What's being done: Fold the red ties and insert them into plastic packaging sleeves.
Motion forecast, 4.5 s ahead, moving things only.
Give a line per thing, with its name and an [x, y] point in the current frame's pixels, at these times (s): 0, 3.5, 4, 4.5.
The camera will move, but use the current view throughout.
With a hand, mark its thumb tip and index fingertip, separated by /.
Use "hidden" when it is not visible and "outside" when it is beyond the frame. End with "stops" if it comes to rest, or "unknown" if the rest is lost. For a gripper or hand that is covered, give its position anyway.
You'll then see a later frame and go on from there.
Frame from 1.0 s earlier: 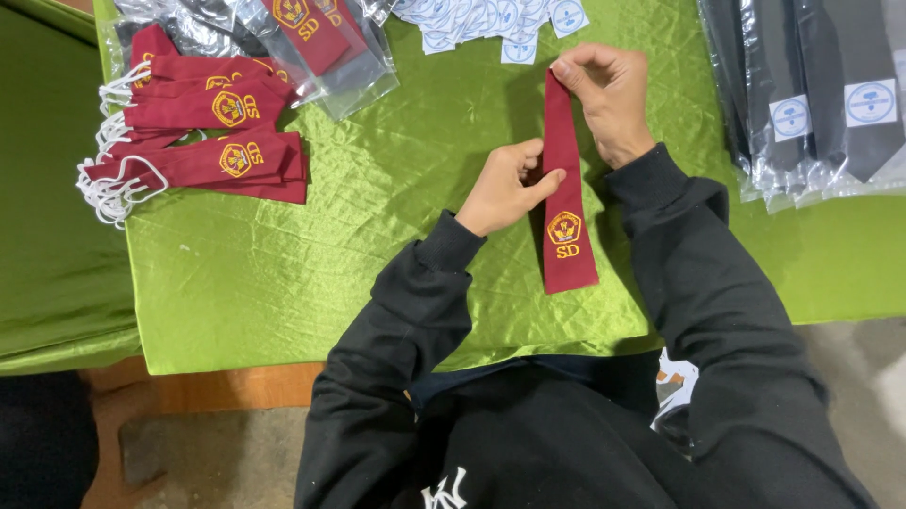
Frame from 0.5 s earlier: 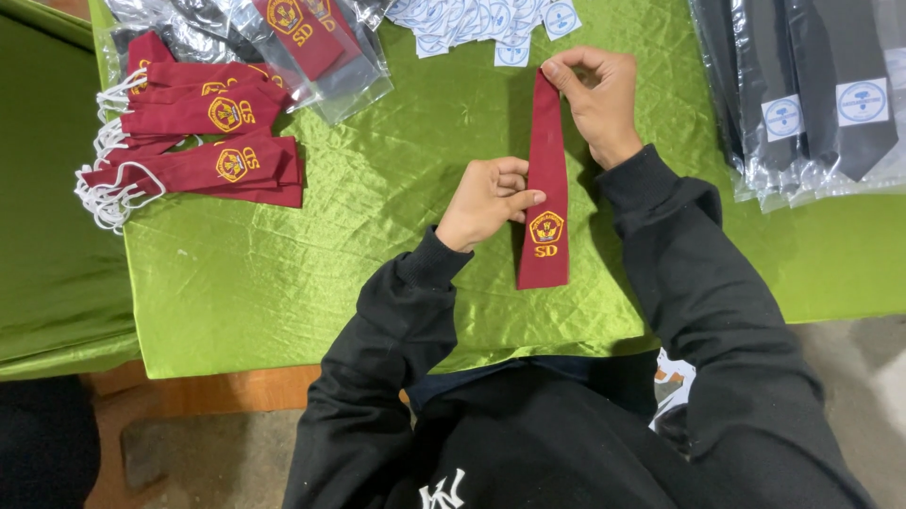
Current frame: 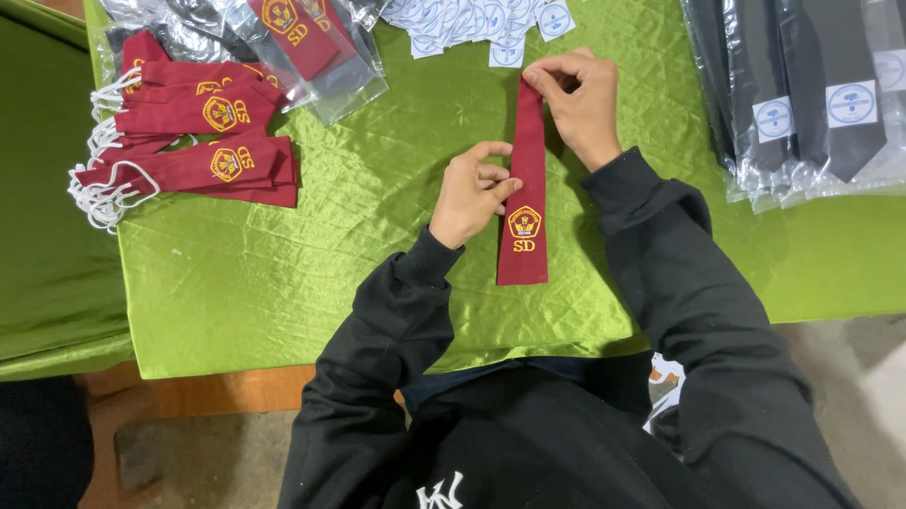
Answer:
red tie with yellow SD emblem: [527, 181] [555, 186] stops
left hand: [520, 179]/[512, 155] [481, 45]/[483, 16] [505, 62]/[491, 21] [514, 77]/[485, 24]

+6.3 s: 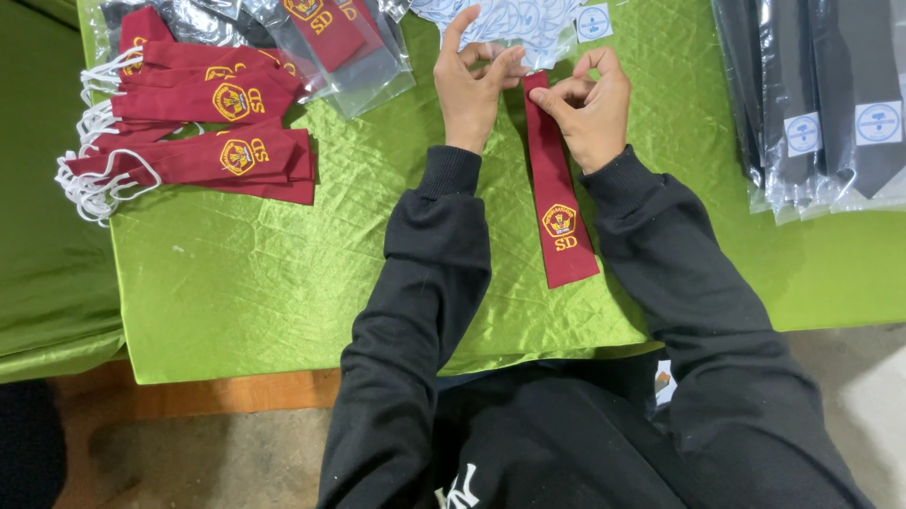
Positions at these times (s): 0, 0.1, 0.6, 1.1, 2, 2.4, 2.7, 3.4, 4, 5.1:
red tie with yellow SD emblem: [552, 181] [551, 182] [549, 185] [548, 185] [557, 183] [557, 171] [559, 167] [552, 176] [552, 173] [538, 160]
clear plastic sleeve: [529, 25] [529, 28] [532, 37] [534, 45] [553, 53] [551, 56] [549, 65] [540, 118] [551, 136] [540, 168]
left hand: [521, 51]/[478, 8] [521, 51]/[479, 9] [518, 51]/[485, 15] [523, 54]/[490, 17] [540, 86]/[524, 29] [542, 98]/[512, 30] [537, 119]/[509, 66] [518, 207]/[494, 157] [520, 222]/[503, 171] [474, 247]/[463, 212]
right hand: [532, 88]/[578, 79] [532, 89]/[578, 79] [525, 97]/[570, 86] [526, 95]/[587, 31] [582, 144]/[611, 100] [556, 286]/[567, 242] [579, 269]/[587, 254] [557, 272]/[567, 251] [570, 270]/[567, 258] [515, 330]/[523, 293]

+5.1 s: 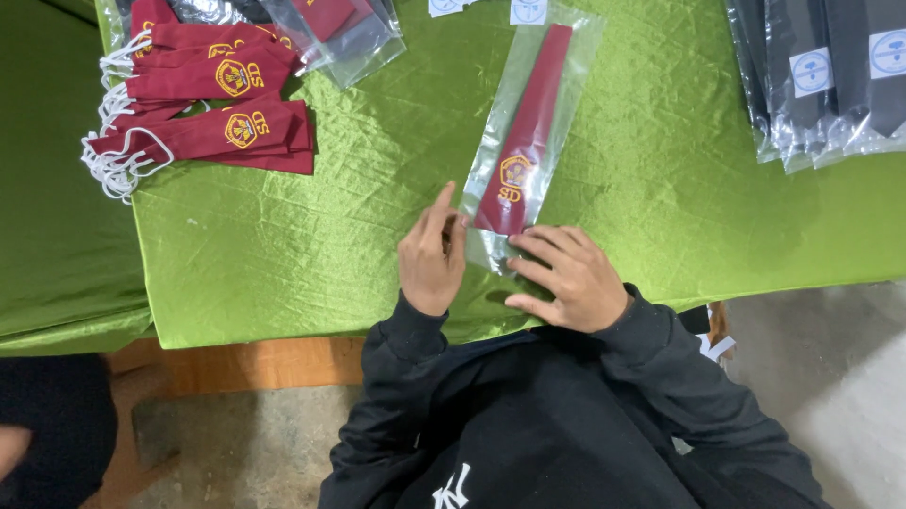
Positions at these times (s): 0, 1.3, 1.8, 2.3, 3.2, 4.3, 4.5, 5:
red tie with yellow SD emblem: [527, 131] [496, 148] [503, 150] [510, 152] [481, 140] [200, 14] [198, 9] outside
clear plastic sleeve: [528, 139] [496, 148] [504, 150] [510, 148] [472, 137] [207, 9] [201, 4] outside
left hand: [466, 221]/[455, 186] [478, 283]/[468, 245] [477, 285]/[469, 248] [460, 266]/[453, 258] [463, 263]/[455, 227] [298, 20]/[298, 13] outside outside
right hand: [506, 300]/[515, 265] [503, 136]/[505, 78] [532, 94]/[535, 45] [571, 59]/[582, 46] [460, 245]/[426, 217] outside outside outside

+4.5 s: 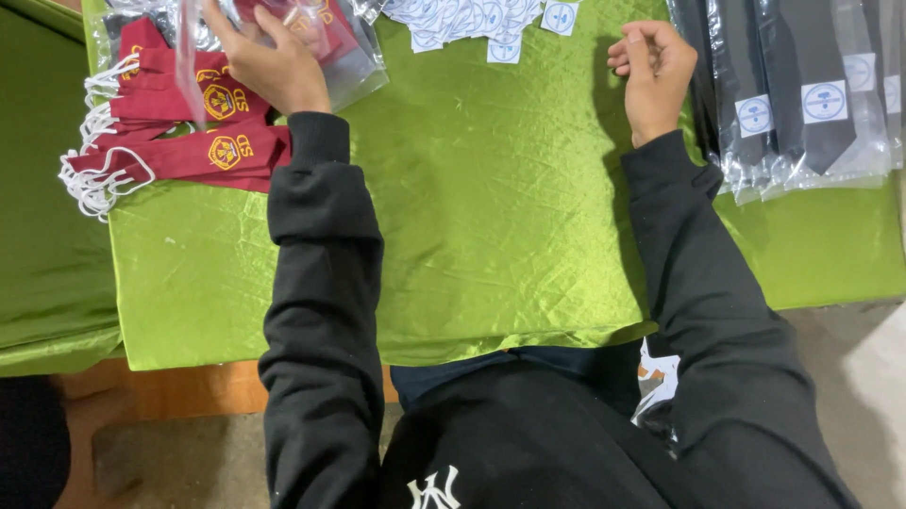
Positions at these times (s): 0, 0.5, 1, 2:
red tie with yellow SD emblem: [198, 49] [261, 33] [319, 18] [359, 32]
clear plastic sleeve: [201, 45] [263, 33] [319, 21] [369, 45]
left hand: [267, 21]/[224, 4] [274, 13]/[283, 22] [287, 27]/outside [302, 100]/[271, 85]
right hand: [632, 35]/[619, 33] [626, 40]/[610, 41] [621, 43]/[605, 44] [609, 48]/[594, 51]

